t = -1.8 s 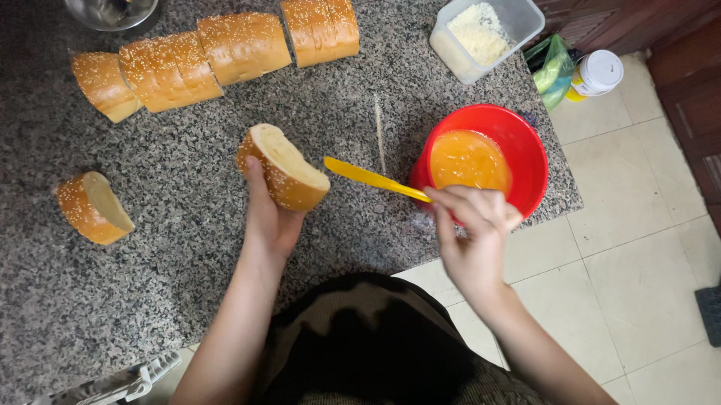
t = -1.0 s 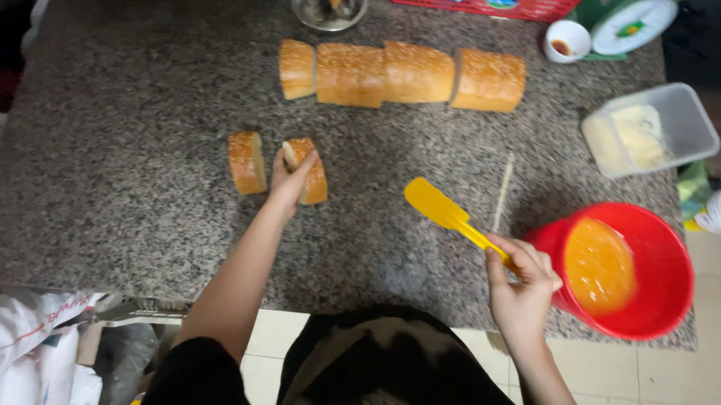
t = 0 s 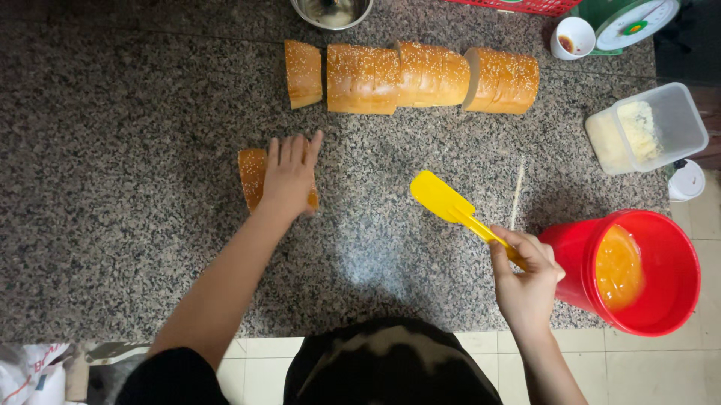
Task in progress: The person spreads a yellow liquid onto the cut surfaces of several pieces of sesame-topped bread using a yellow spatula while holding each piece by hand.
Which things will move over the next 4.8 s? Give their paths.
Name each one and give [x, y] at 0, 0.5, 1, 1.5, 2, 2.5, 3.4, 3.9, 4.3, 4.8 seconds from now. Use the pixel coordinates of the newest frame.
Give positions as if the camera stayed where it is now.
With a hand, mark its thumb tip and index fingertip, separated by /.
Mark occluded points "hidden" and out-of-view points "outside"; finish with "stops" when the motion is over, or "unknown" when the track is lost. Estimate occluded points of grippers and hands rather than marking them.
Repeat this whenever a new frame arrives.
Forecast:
yellow spatula: [466, 219] [438, 202] [463, 200] [486, 204] [628, 202] [636, 273] [645, 278] [644, 273] [639, 279] [672, 286]
thick tapered sesame bread piece: [303, 74] [303, 74] [310, 62] [302, 56] [451, 204] [511, 241] [536, 271] [539, 267] [545, 269] [551, 272]
left hand: [311, 212]/[316, 130] [302, 202]/[316, 123] [330, 58]/[284, 33] [316, 48]/[278, 35] [403, 176]/[460, 179] [481, 213]/[524, 217] [516, 245]/[538, 246] [517, 241]/[540, 242] [523, 243]/[546, 244] [529, 244]/[554, 244]
right hand: [492, 245]/[494, 232] [466, 228]/[467, 216] [486, 227]/[489, 214] [510, 235]/[515, 222] [636, 247]/[629, 243] [668, 298]/[657, 295] [680, 300]/[668, 298] [676, 293]/[666, 291] [670, 301]/[664, 299] [706, 318]/[688, 310]

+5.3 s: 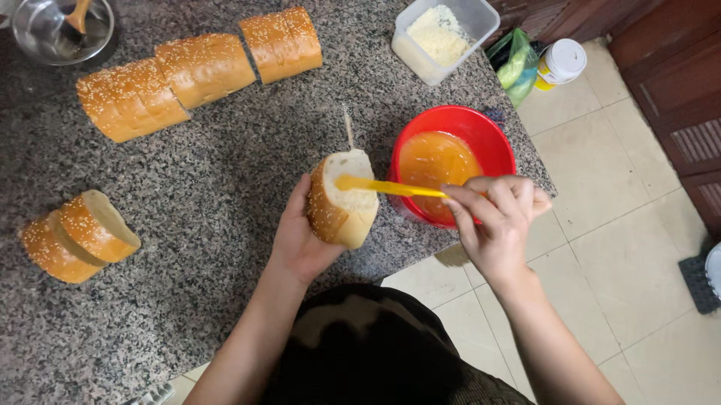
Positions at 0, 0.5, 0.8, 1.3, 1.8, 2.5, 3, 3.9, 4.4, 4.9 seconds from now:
yellow spatula: [400, 189] [466, 178] [505, 168] [490, 184] [483, 191] [417, 193] [457, 191] [429, 172] [427, 176] [406, 203]
thick tapered sesame bread piece: [342, 198] [333, 193] [342, 196] [344, 200] [345, 203] [355, 206] [336, 198] [338, 194] [331, 190] [307, 169]
left hand: [306, 176]/[343, 167] [296, 172]/[332, 162] [306, 173]/[340, 165] [310, 178]/[344, 171] [312, 182]/[345, 175] [323, 180]/[357, 171] [298, 177]/[335, 166] [307, 189]/[339, 175] [299, 190]/[332, 170] [280, 175]/[308, 148]
right hand: [445, 200]/[448, 190] [489, 196]/[491, 189] [524, 195]/[525, 190] [518, 211]/[515, 204] [507, 218]/[507, 209] [461, 212]/[458, 204] [507, 196]/[503, 191] [462, 189]/[462, 180] [460, 193]/[459, 183] [437, 220]/[437, 208]

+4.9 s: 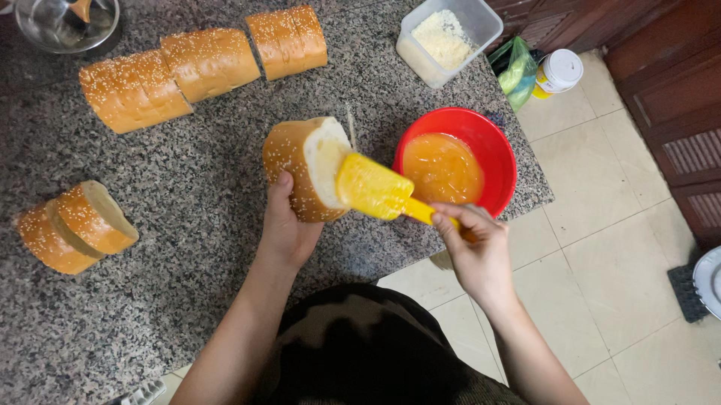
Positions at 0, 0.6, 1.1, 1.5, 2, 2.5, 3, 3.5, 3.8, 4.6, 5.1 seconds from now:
yellow spatula: [406, 204] [409, 198] [399, 182] [389, 182] [370, 192] [375, 169] [394, 159] [402, 171] [404, 176] [467, 186] [460, 180]
thick tapered sesame bread piece: [309, 168] [307, 167] [311, 167] [296, 169] [290, 168] [297, 173] [316, 185] [327, 203] [328, 206] [284, 214] [293, 224]
left hand: [282, 173]/[309, 147] [281, 170]/[310, 146] [288, 170]/[303, 145] [274, 168]/[280, 144] [281, 170]/[269, 149] [290, 177]/[267, 157] [283, 175]/[308, 155] [295, 183]/[328, 171] [297, 183]/[331, 173] [279, 212]/[245, 225] [293, 231]/[263, 170]
right hand: [436, 221]/[436, 209] [444, 212]/[442, 202] [432, 211]/[432, 193] [422, 209]/[420, 193] [406, 220]/[404, 205] [406, 198]/[406, 183] [420, 178]/[419, 165] [435, 178]/[434, 172] [441, 184]/[439, 175] [494, 195]/[493, 194] [487, 188]/[487, 189]

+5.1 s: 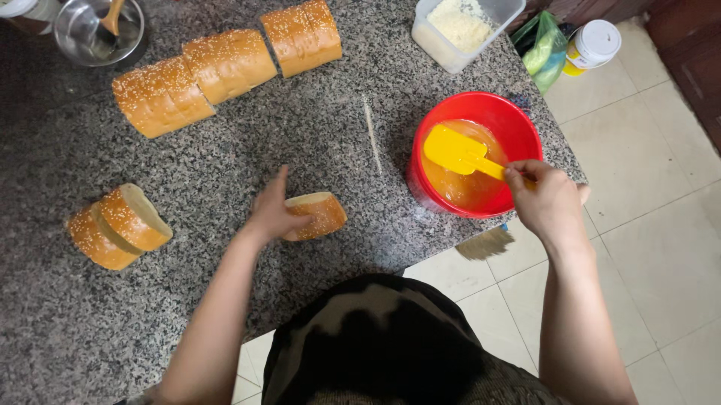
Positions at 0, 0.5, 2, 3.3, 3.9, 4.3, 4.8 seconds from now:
yellow spatula: [480, 163] [490, 170] [459, 143] [417, 184] [450, 203] [407, 188] [410, 152]
thick tapered sesame bread piece: [314, 216] [315, 222] [350, 195] [355, 191] [338, 186] [347, 195] [348, 204]
left hand: [314, 223]/[282, 165] [318, 241]/[319, 187] [314, 195]/[344, 176] [308, 187]/[357, 170] [288, 186]/[347, 166] [293, 194]/[351, 171] [295, 198]/[348, 172]
right hand: [509, 170]/[510, 171] [521, 180]/[520, 182] [474, 159]/[481, 149] [467, 201]/[459, 192] [482, 207]/[474, 194] [443, 191]/[436, 175] [448, 156]/[441, 147]

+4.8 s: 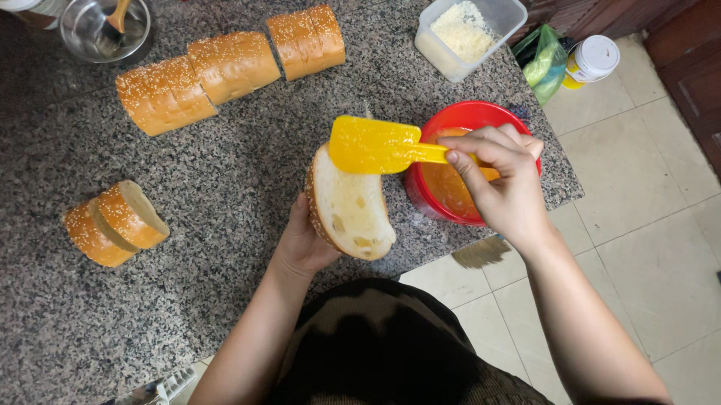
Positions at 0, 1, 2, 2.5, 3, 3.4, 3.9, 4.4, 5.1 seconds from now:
yellow spatula: [412, 152] [444, 171] [431, 182] [392, 203] [393, 182] [416, 164] [416, 175] [437, 140] [396, 179]
thick tapered sesame bread piece: [349, 202] [342, 187] [340, 202] [348, 202] [344, 211] [354, 214] [359, 229] [351, 221] [203, 195]
left hand: [298, 195]/[350, 171] [296, 192]/[345, 168] [292, 184]/[349, 172] [306, 174]/[356, 173] [312, 175]/[362, 175] [327, 169]/[375, 178] [352, 185]/[384, 197] [336, 178]/[378, 193] [195, 184]/[191, 184]
right hand: [449, 157]/[443, 148] [482, 177]/[471, 169] [466, 184]/[455, 172] [428, 199]/[417, 190] [426, 183]/[417, 173] [444, 171]/[442, 154] [443, 176]/[443, 165] [460, 142]/[463, 129] [415, 184]/[414, 174]

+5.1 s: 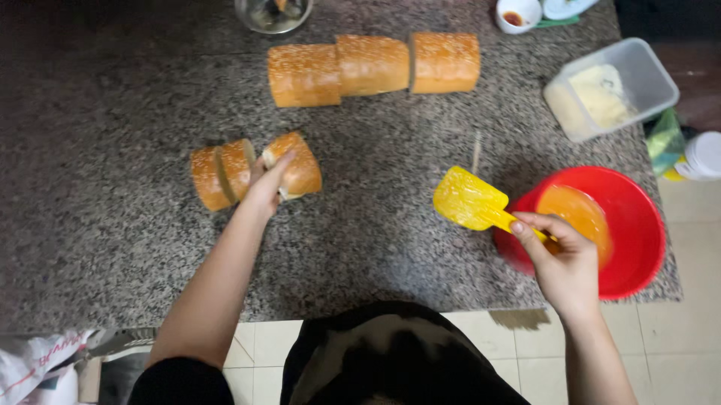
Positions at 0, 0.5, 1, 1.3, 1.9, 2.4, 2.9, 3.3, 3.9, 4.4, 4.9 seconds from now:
yellow spatula: [498, 218] [485, 216] [472, 208] [442, 202] [412, 191] [425, 179] [434, 175] [450, 174] [596, 204] [588, 235] [578, 229]
thick tapered sesame bread piece: [293, 165] [305, 162] [316, 178] [259, 241] [229, 238] stops
sesame bread slice: [283, 77] [283, 77] [283, 77] [283, 77] [283, 77] [276, 77] [277, 65] [270, 67] [414, 193] [476, 232] [479, 235]
left hand: [293, 153]/[285, 152] [311, 151]/[264, 141] [306, 170]/[296, 169] [247, 236]/[255, 229] [224, 238]/[178, 229] [294, 84]/[266, 71] [291, 67]/[284, 67] [263, 78]/[258, 77] [359, 167]/[429, 167] [435, 199]/[478, 200] [433, 200]/[476, 204]
right hand: [517, 230]/[518, 219] [503, 225]/[504, 215] [489, 216]/[491, 207] [460, 208]/[460, 198] [427, 197]/[426, 188] [439, 188]/[442, 180] [445, 188]/[444, 186] [460, 185]/[459, 183] [614, 224]/[606, 225] [608, 247]/[616, 254] [594, 237]/[609, 245]

